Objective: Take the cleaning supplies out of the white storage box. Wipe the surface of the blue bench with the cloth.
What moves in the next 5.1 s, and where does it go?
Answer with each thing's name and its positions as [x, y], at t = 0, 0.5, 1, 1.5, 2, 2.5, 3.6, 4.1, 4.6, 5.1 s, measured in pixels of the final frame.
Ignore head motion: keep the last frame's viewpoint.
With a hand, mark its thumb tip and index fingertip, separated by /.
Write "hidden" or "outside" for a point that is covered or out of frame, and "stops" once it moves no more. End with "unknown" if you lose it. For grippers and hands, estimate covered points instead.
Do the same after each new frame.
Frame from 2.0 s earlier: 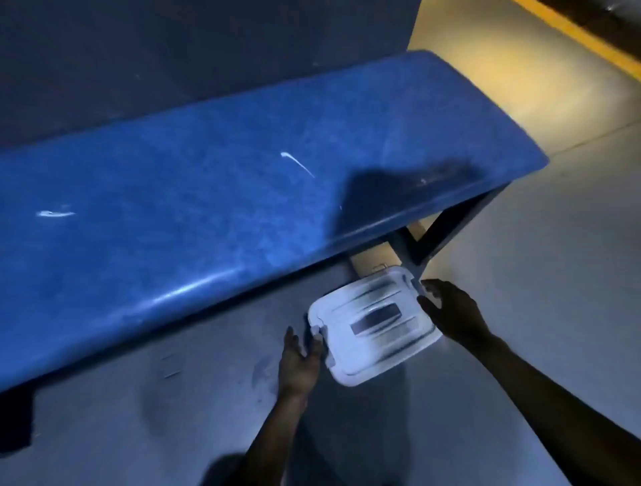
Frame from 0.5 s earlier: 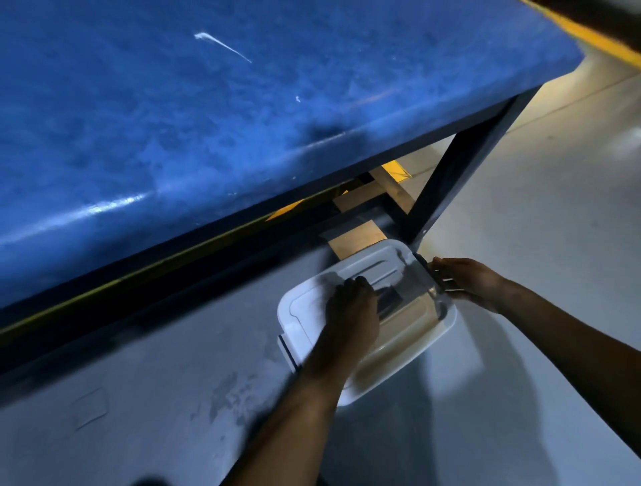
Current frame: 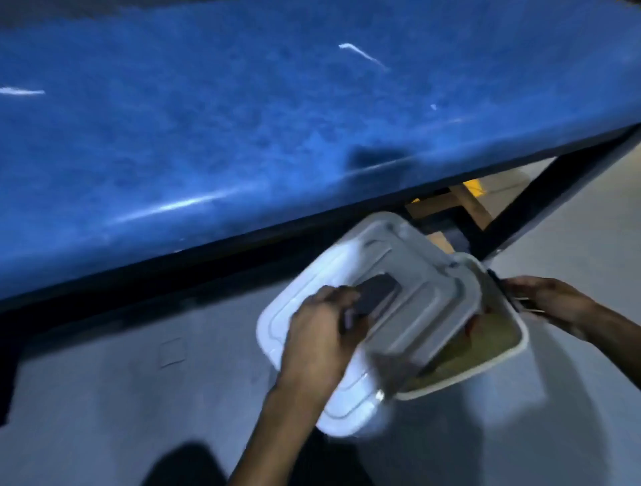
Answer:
white storage box lid: [369, 319] [153, 430] [144, 405] stops
pink spray bottle: [469, 331] [469, 331] [469, 331] [448, 349] [433, 310] [277, 328] [286, 327] stops
blue cloth: hidden [402, 309] [402, 309] [406, 311] [286, 311] [217, 352] [223, 356] [223, 357] [229, 356] [243, 356]
blue cloth: hidden [389, 347] [389, 347] [389, 347] [389, 347] [389, 347] [387, 329] [304, 316] [285, 405] outside
left hand: [367, 318]/[366, 300] [165, 422]/[157, 456] [390, 306]/[398, 288] [421, 313]/[417, 300] [280, 305]/[279, 286] [216, 380]/[222, 372] [230, 385]/[225, 366] [225, 381]/[227, 364] [231, 389]/[222, 344] [225, 389]/[225, 349]
right hand: [515, 293]/[497, 291] [493, 296]/[489, 296] [472, 327]/[455, 284] [470, 326]/[458, 311] [446, 277]/[427, 277] [284, 307]/[299, 311] [378, 341]/[385, 310] [324, 353]/[320, 293] [294, 414]/[289, 367] outside

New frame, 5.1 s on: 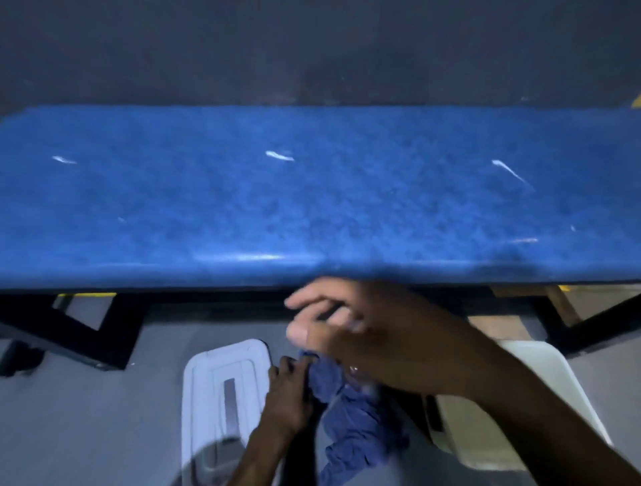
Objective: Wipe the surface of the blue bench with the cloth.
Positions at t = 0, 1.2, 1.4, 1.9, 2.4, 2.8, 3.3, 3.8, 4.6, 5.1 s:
blue cloth: [320, 375] [91, 130] [86, 161] [97, 167] [88, 156] [121, 156] [116, 154] [82, 170] [112, 126] [178, 116]
left hand: [311, 398]/[310, 364] [97, 126]/[92, 116] [96, 171]/[90, 159] [101, 184]/[109, 164] [90, 166]/[94, 150] [123, 164]/[130, 149] [122, 164]/[126, 149] [92, 184]/[106, 166] [119, 136]/[124, 121] [182, 130]/[188, 103]
right hand: [292, 332]/[288, 305] [159, 200]/[162, 167] [154, 198]/[169, 157] [155, 199]/[172, 158] [158, 200]/[175, 161] [157, 201]/[173, 161] [159, 201]/[175, 161] [159, 199]/[174, 159] [160, 203]/[176, 164] [316, 162]/[337, 134]

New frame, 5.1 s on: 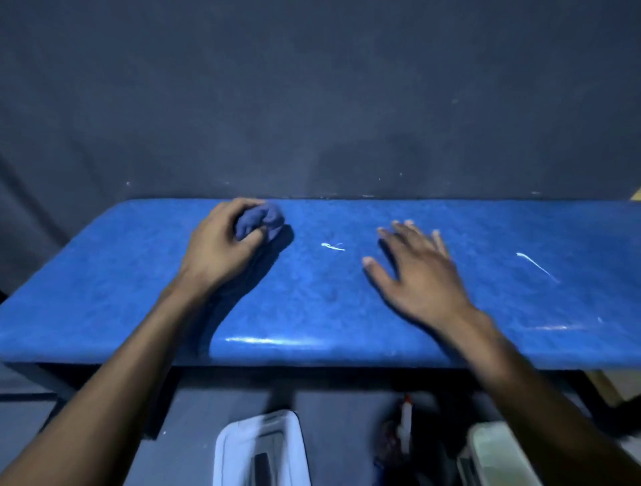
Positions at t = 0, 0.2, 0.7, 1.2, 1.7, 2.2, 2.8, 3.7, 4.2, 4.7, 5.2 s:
blue cloth: [258, 220] [337, 232] [342, 226] [343, 237] [353, 239] [351, 251] [352, 257] [527, 234] [540, 256] [532, 248] [515, 243]
left hand: [261, 231]/[266, 210] [337, 238]/[342, 219] [348, 234]/[350, 221] [348, 246]/[351, 230] [359, 249]/[363, 235] [353, 261]/[359, 247] [357, 270]/[358, 254] [531, 239]/[525, 228] [540, 262]/[558, 250] [532, 256]/[548, 245] [521, 250]/[529, 239]
right hand: [369, 259]/[382, 232] [391, 267]/[407, 236] [391, 269]/[392, 238] [396, 267]/[394, 238] [405, 267]/[397, 238] [407, 267]/[396, 238] [405, 267]/[398, 239] [599, 272]/[587, 246] [608, 272]/[588, 247] [603, 271]/[589, 247] [602, 271]/[587, 248]

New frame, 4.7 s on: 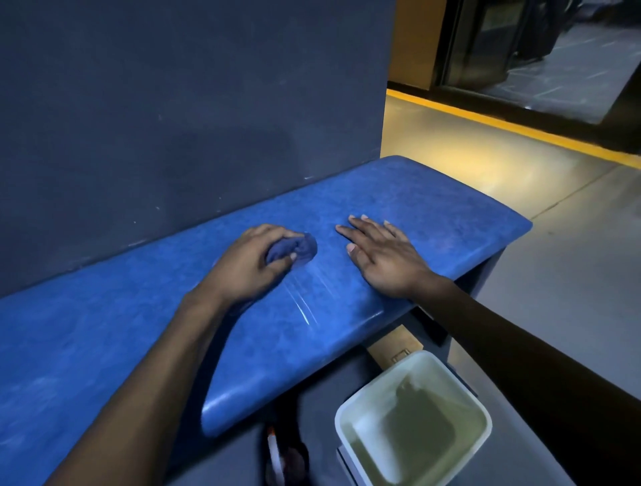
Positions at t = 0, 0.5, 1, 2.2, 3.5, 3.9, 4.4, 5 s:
pink spray bottle: [284, 462] [284, 462] [284, 462] [284, 462] [284, 462] [284, 462] [284, 462] outside
blue cloth: [290, 248] [273, 251] [249, 249] [246, 231] [209, 288] outside outside outside
left hand: [292, 257]/[302, 239] [277, 257]/[285, 241] [250, 256]/[247, 243] [250, 228]/[245, 217] [220, 294]/[218, 269] outside outside/[225, 466] [279, 464]/[274, 449]
right hand: [353, 243]/[342, 223] [353, 243]/[341, 224] [353, 243]/[341, 224] [354, 244]/[342, 224] [352, 247]/[341, 228] [160, 379]/[157, 333] [163, 374]/[154, 335] [166, 370]/[154, 332]

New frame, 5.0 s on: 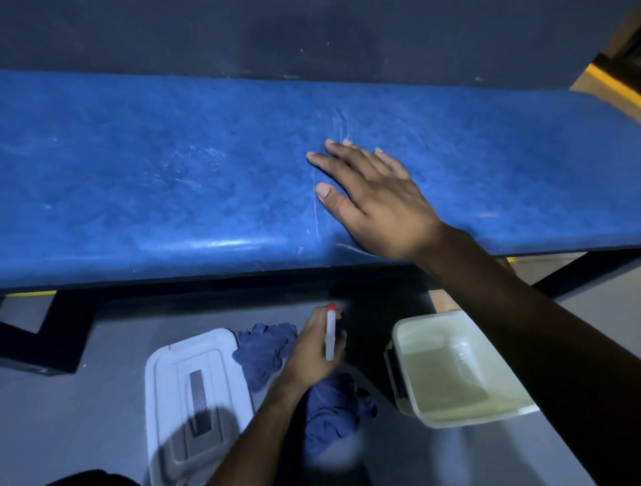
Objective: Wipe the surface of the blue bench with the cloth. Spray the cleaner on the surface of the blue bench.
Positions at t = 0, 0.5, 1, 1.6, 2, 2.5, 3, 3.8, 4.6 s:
pink spray bottle: [329, 346] [39, 404] outside outside outside [270, 299] [246, 330] [390, 311] [446, 275]
left hand: [342, 332]/[342, 320] [28, 268]/[13, 203] outside outside outside/[27, 222] [293, 176]/[312, 195] [283, 195]/[306, 215] [446, 180]/[438, 208] [496, 172]/[499, 197]
right hand: [326, 187]/[317, 153] [280, 183]/[281, 154] [71, 187]/[89, 144] [69, 185]/[87, 142] [77, 173]/[102, 134] [342, 183]/[354, 144] [343, 183]/[356, 143] [491, 167]/[505, 143] [523, 177]/[538, 148]

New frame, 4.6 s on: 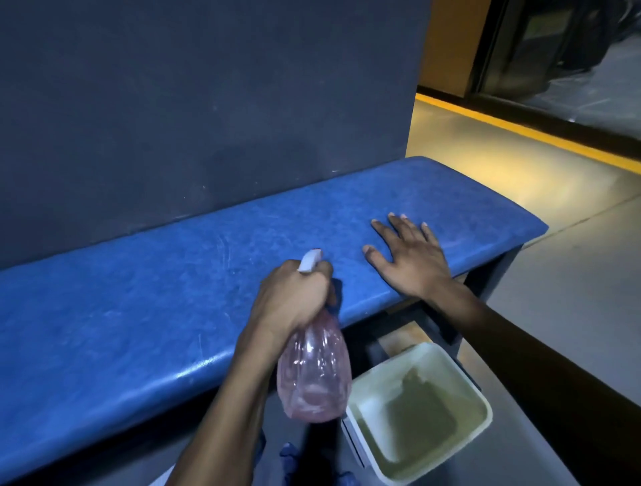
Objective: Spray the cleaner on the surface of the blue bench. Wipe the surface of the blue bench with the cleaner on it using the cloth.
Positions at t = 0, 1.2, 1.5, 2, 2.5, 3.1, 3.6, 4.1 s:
pink spray bottle: [314, 358] [282, 472] outside [295, 422] [291, 426] [291, 426] [291, 426] hidden
blue cloth: [316, 471] [316, 471] [316, 471] [316, 471] outside [273, 478] outside outside
left hand: [323, 267]/[337, 281] [287, 409]/[288, 380] [260, 429]/[260, 415] [300, 402]/[304, 393] outside/[328, 477] outside/[279, 460] outside outside
right hand: [369, 247]/[378, 219] [366, 248]/[376, 224] [252, 291]/[259, 257] [226, 313]/[231, 272] [227, 313]/[230, 273] [226, 315]/[231, 271] [192, 312]/[199, 265] outside

